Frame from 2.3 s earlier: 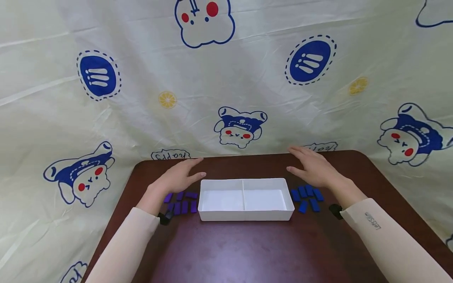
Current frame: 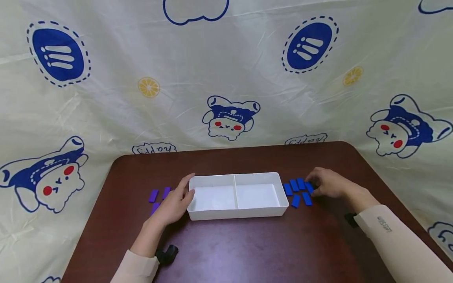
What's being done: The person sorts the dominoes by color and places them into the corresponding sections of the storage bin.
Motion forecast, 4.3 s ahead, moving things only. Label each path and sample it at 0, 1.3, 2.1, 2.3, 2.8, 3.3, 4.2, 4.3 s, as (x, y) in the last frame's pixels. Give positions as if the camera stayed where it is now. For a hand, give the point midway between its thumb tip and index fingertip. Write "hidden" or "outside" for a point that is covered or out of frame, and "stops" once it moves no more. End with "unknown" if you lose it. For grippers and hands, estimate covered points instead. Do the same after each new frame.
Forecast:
blue domino: (309, 188) (301, 181) (280, 179) (277, 180) (275, 182) (273, 187) stops
right hand: (314, 188) (307, 178) (286, 180) (282, 181) (280, 183) (278, 187) stops

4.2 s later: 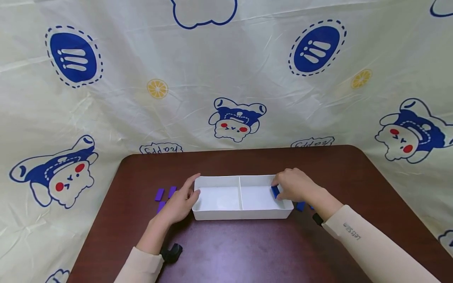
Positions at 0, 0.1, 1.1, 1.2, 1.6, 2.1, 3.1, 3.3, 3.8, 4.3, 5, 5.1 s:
right hand: (282, 191) (281, 192) (280, 193) (280, 194) (280, 193) (281, 193) (285, 182) (289, 178) (299, 175) (308, 179) (311, 185) (311, 185)

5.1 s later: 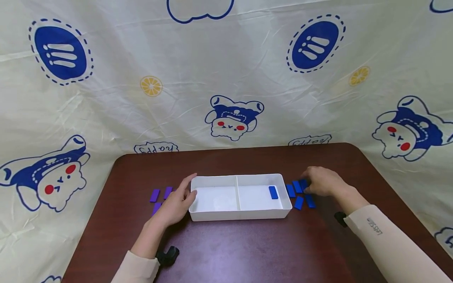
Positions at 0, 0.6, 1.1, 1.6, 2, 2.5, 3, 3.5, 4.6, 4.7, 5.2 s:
blue domino: (304, 185) (304, 185) (304, 183) (302, 180) (296, 178) (287, 179) (275, 181) (269, 186) (265, 193) stops
right hand: (309, 184) (308, 184) (308, 182) (305, 180) (299, 178) (291, 179) (280, 181) (274, 187) (271, 193) stops

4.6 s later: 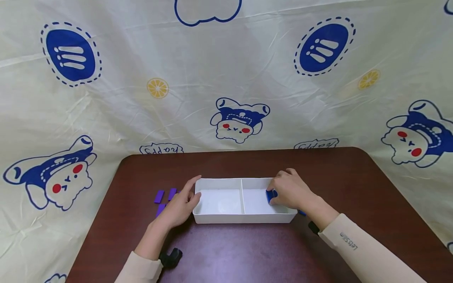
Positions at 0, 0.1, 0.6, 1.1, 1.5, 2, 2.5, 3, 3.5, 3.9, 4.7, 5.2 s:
right hand: (276, 196) (276, 196) (277, 198) (277, 198) (282, 187) (297, 179) (304, 184) (308, 189) (308, 190) (306, 189) (306, 186) (304, 185)

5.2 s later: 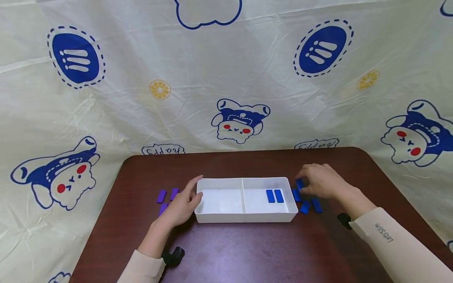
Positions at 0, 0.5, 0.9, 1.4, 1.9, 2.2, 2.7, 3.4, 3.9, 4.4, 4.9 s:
blue domino: (300, 185) (298, 181) (293, 177) (286, 179) (277, 181) (273, 183) (266, 189) (262, 196) stops
right hand: (304, 185) (303, 181) (298, 179) (291, 180) (282, 182) (278, 185) (272, 191) (270, 195) stops

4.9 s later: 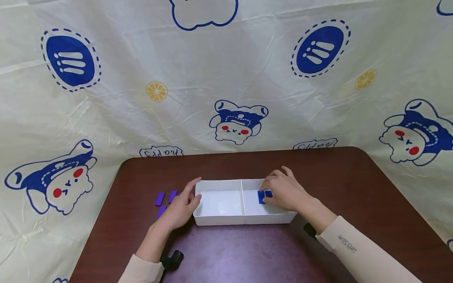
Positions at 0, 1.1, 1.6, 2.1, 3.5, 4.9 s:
right hand: (269, 195) (292, 176) (299, 180) (300, 190) (299, 194) (300, 190)

